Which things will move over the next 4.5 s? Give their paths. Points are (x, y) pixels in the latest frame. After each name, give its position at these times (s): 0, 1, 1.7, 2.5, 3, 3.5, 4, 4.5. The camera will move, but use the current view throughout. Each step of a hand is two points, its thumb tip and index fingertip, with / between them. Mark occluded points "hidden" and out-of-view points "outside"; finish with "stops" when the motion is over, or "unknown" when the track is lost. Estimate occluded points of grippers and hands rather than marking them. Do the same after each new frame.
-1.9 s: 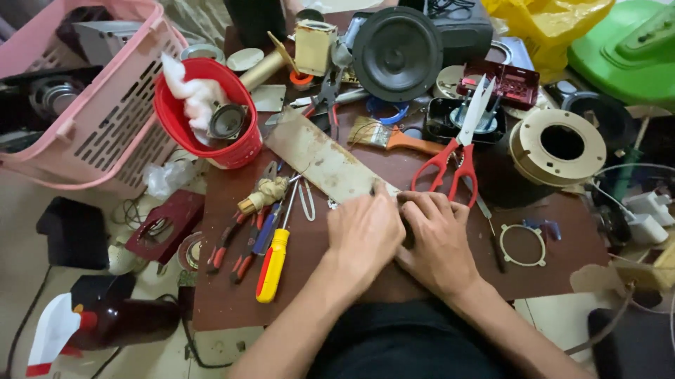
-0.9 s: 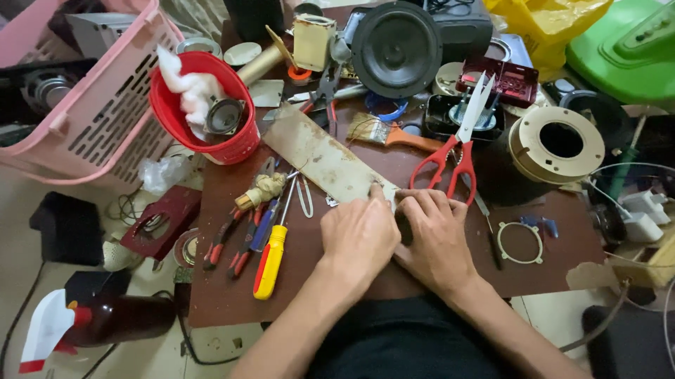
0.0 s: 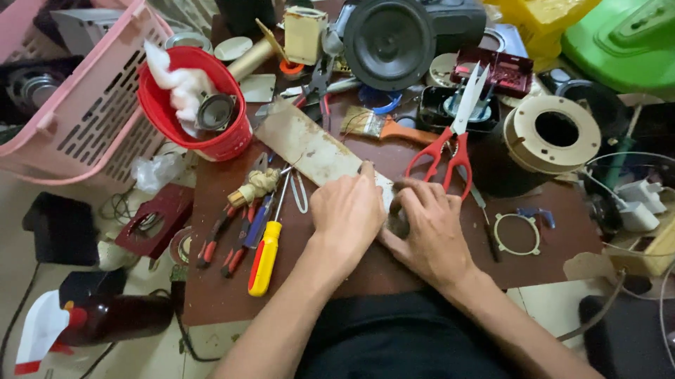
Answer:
long stained beige strip: (327, 163) (318, 169) (380, 133) (389, 142) (393, 134) (399, 137) stops
left hand: (376, 189)/(361, 167) (326, 195)/(324, 192) (357, 209)/(353, 203) (323, 196)/(325, 189) (336, 204)/(335, 179) (363, 209)/(368, 202) (362, 201)/(362, 196) (357, 209)/(363, 201)
right hand: (384, 228)/(395, 209) (340, 189)/(354, 157) (378, 162)/(404, 140) (369, 200)/(384, 162) (364, 216)/(373, 173) (373, 222)/(373, 182) (370, 220)/(376, 189) (371, 219)/(378, 187)

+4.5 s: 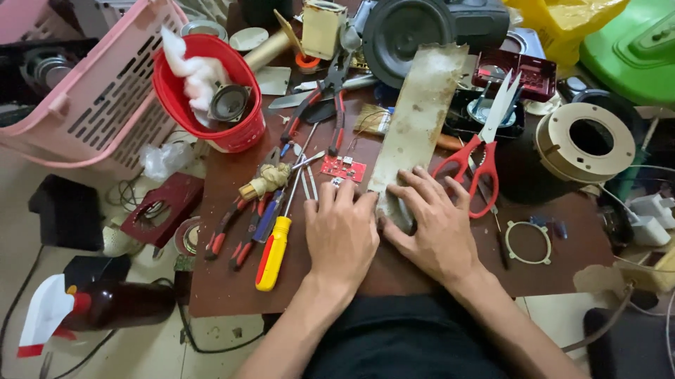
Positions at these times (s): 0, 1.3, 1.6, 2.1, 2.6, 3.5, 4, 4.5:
left hand: (368, 210)/(374, 203) (371, 189)/(374, 186) (367, 191)/(368, 184) (370, 196)/(369, 193) (368, 202)/(367, 199) (374, 197)/(373, 193) (373, 204)/(375, 200) (380, 183)/(381, 179)

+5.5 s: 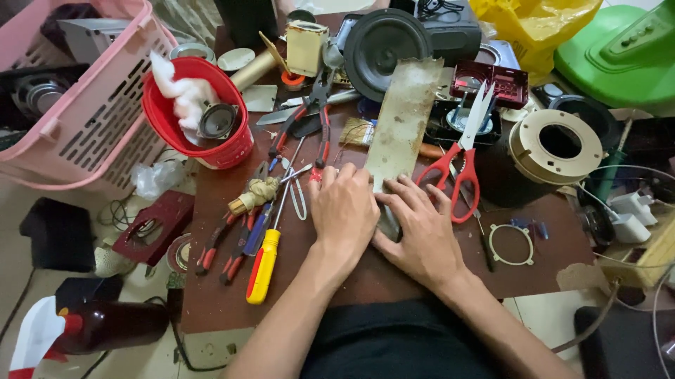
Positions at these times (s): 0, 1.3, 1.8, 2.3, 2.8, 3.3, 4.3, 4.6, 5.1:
left hand: (369, 189)/(368, 187) (368, 191)/(368, 188) (364, 205)/(365, 204) (364, 207)/(367, 201) (365, 218)/(365, 214) (371, 191)/(372, 187) (363, 222)/(365, 215) (366, 203)/(369, 198) (363, 222)/(365, 218)

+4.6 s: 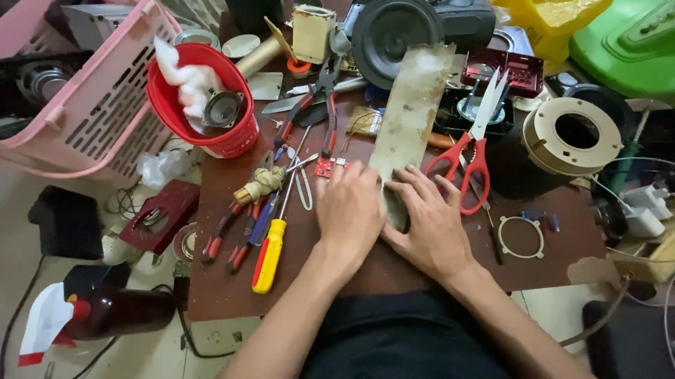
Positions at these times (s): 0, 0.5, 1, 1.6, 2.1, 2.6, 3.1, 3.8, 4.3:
left hand: (373, 193)/(375, 188) (369, 212)/(372, 208) (375, 202)/(377, 197) (372, 201)/(375, 195) (374, 189)/(379, 187) (378, 176)/(381, 174) (371, 207)/(372, 197) (373, 191)/(376, 188) (370, 213)/(371, 203)

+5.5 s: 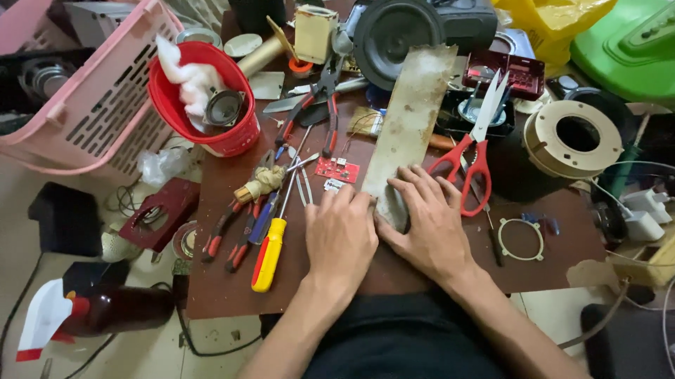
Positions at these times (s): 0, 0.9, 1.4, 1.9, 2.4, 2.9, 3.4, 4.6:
left hand: (367, 213)/(371, 207) (372, 203)/(374, 198) (363, 214)/(363, 212) (363, 231)/(364, 227) (359, 216)/(360, 211) (372, 221)/(373, 217) (369, 217)/(373, 213) (365, 217)/(365, 213)

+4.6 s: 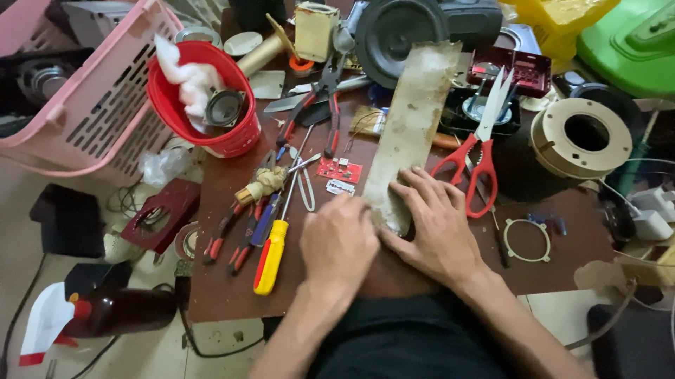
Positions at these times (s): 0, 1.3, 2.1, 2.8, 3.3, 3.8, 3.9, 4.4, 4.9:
left hand: (368, 218)/(369, 213) (384, 231)/(386, 227) (368, 227)/(372, 220) (376, 221)/(380, 215) (367, 190)/(369, 186) (366, 202)/(367, 198) (359, 221)/(363, 216) (363, 209)/(368, 205) (374, 198)/(377, 197)
right hand: (379, 234)/(391, 186) (409, 221)/(389, 184) (399, 221)/(390, 184) stops

